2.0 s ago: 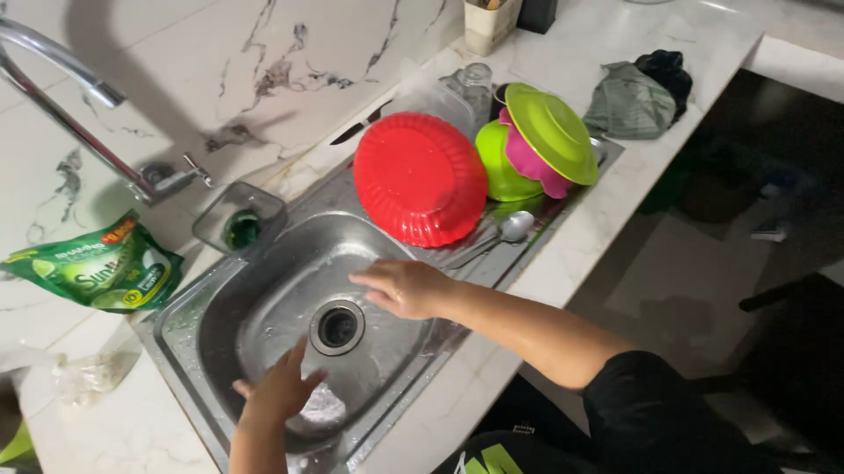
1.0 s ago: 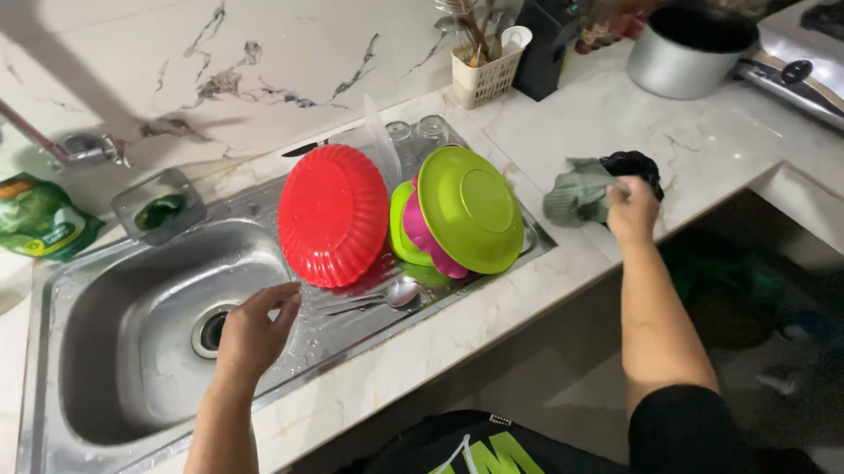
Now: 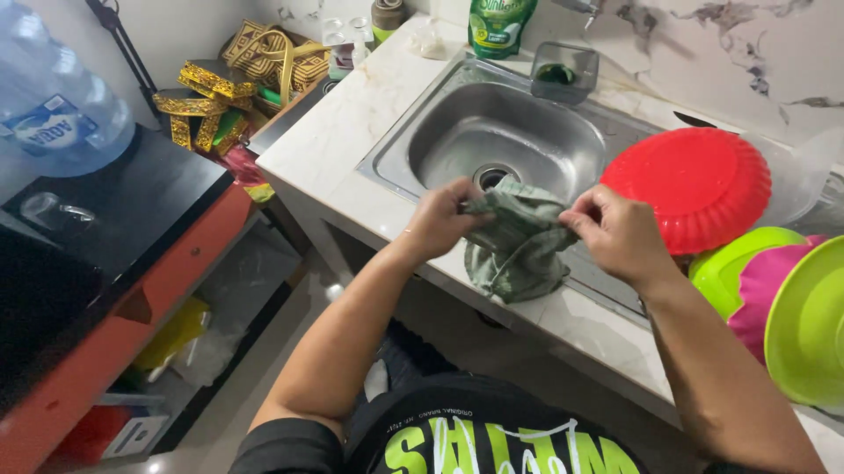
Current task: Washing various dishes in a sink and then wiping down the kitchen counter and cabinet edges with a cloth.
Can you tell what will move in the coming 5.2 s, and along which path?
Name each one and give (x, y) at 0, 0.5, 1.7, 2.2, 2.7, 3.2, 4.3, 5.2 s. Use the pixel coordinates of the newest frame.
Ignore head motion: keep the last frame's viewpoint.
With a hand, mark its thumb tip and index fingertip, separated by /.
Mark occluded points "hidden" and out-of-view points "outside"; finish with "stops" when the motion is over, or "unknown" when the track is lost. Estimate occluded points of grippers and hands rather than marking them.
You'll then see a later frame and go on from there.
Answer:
green checked dish cloth: (517, 242) (467, 188) (418, 224) (448, 194) (496, 151) (471, 148) (396, 166) (348, 149)
left hand: (491, 215)/(477, 207) (344, 113)/(340, 106) (313, 193)/(323, 187) (287, 138)/(288, 116) (305, 115)/(309, 101) (294, 130)/(297, 113) (366, 128)/(374, 121) (361, 96)/(368, 89)
right hand: (566, 216)/(577, 214) (589, 164)/(594, 147) (513, 222)/(528, 191) (646, 144)/(640, 131) (698, 157)/(694, 139) (705, 153)/(700, 156) (462, 240)/(472, 219) (418, 219)/(410, 191)

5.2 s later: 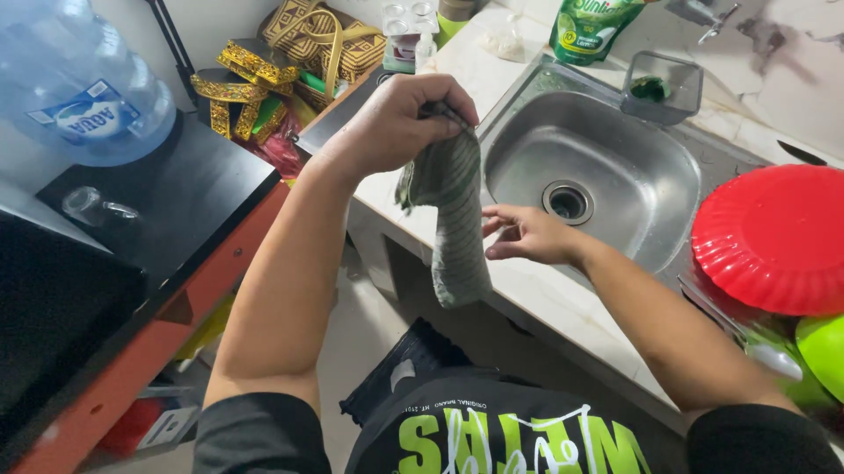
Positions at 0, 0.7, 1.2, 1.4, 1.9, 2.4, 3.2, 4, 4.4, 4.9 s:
green checked dish cloth: (451, 204) (451, 142) (448, 222) (436, 202) (426, 142) (453, 68) (391, 123) (520, 74) (432, 183) (386, 160)
left hand: (460, 132)/(471, 125) (394, 101)/(401, 68) (400, 214)/(408, 184) (415, 258)/(430, 216) (366, 163)/(388, 140) (284, 180)/(304, 171) (271, 121)/(290, 119) (313, 132)/(332, 127) (327, 146)/(340, 136) (312, 149)/(332, 121)
right hand: (488, 253)/(477, 216) (528, 161)/(537, 136) (493, 226)/(498, 200) (451, 244)/(453, 199) (422, 164)/(430, 136) (431, 99)/(441, 71) (389, 152)/(387, 126) (493, 87)/(518, 72) (409, 200)/(423, 170) (355, 184)/(370, 153)

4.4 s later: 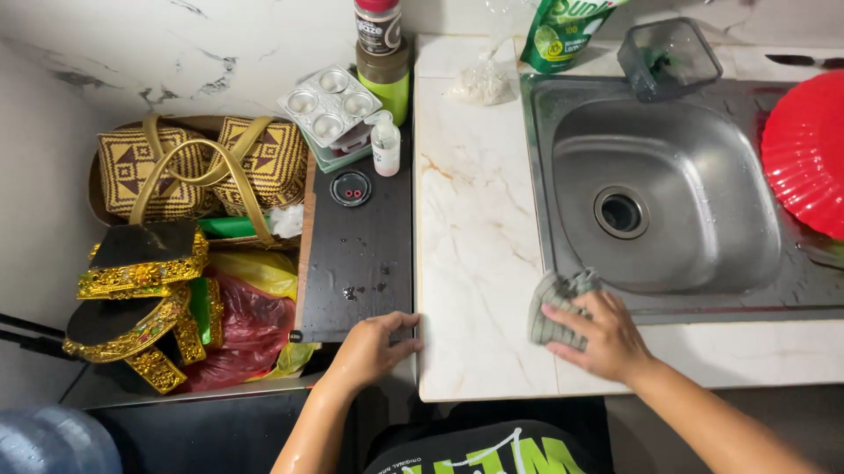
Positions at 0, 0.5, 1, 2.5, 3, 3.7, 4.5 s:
green checked dish cloth: (562, 305) (502, 318) (596, 323) outside outside outside outside
left hand: (425, 347)/(417, 318) (408, 361)/(398, 309) (483, 353)/(479, 324) (485, 333)/(467, 315) (663, 320)/(642, 301) (660, 319)/(651, 319) (711, 326)/(699, 323)
right hand: (547, 336)/(541, 297) (490, 366)/(481, 323) (588, 355)/(600, 317) outside outside outside outside

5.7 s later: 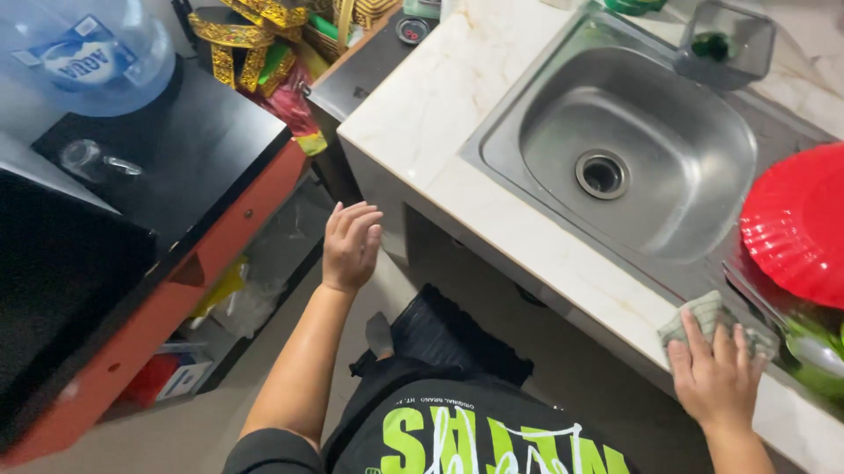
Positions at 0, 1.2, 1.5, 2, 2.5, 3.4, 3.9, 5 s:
green checked dish cloth: (712, 327) (498, 65) (576, 12) (547, 13) (427, 83) (501, 148) (600, 279) (327, 63)
left hand: (377, 227)/(380, 215) (348, 90)/(352, 74) (364, 83)/(368, 61) (371, 83)/(378, 50) (336, 40)/(348, 26) (288, 23)/(319, 29) (305, 31)/(331, 42) (325, 74)/(341, 31)
right hand: (665, 341)/(678, 306) (466, 83)/(492, 55) (536, 3)/outside (510, 34)/(536, 10) (400, 125)/(398, 90) (461, 144)/(492, 138) (563, 220)/(605, 233) (337, 75)/(342, 63)

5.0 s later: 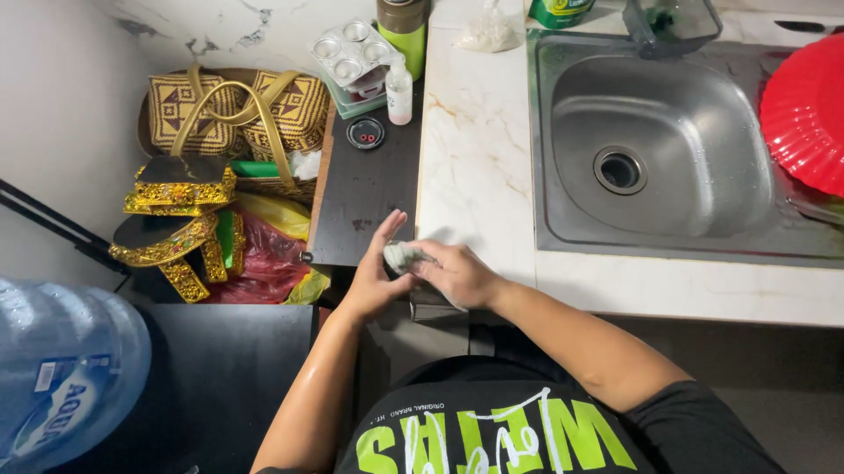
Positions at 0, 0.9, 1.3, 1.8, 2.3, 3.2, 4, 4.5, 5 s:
green checked dish cloth: (406, 258) (380, 160) (348, 166) (346, 211) (534, 162) (737, 159) (713, 102) (701, 76) (621, 100)
left hand: (417, 273)/(404, 222) (420, 182)/(421, 158) (377, 193)/(371, 173) (368, 226)/(364, 213) (529, 184)/(522, 153) (741, 193)/(758, 169) (738, 125)/(721, 108) (727, 95)/(688, 74) (581, 89)/(507, 57)
right hand: (423, 263)/(411, 244) (442, 222)/(436, 180) (442, 221)/(438, 179) (440, 222)/(438, 183) (552, 134)/(559, 114) (781, 132)/(725, 95) (722, 69)/(745, 76) (734, 70)/(747, 61) (668, 99)/(663, 84)

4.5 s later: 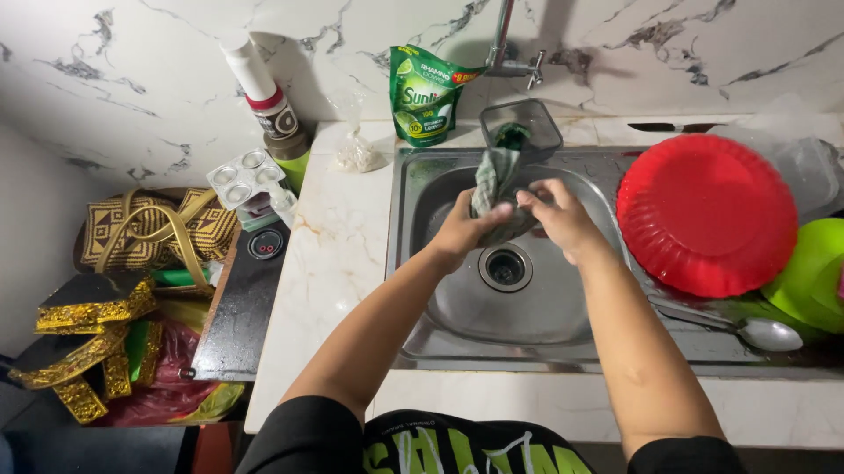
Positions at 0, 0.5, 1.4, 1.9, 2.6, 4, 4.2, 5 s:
green checked dish cloth: (498, 198) (411, 230) (319, 254) (318, 315) (307, 337) (549, 344) (448, 363) (676, 367)
left hand: (512, 216)/(494, 195) (373, 224)/(309, 201) (271, 295)/(272, 289) (293, 335)/(293, 308) (257, 358)/(259, 338) (247, 375)/(228, 356) (255, 365)/(239, 345) (478, 382)/(477, 358)
right hand: (521, 193)/(536, 183) (447, 228)/(445, 214) (394, 302)/(371, 288) (359, 319)/(355, 274) (306, 377)/(320, 354) (514, 349)/(527, 318) (435, 410)/(443, 372) (650, 399)/(669, 386)

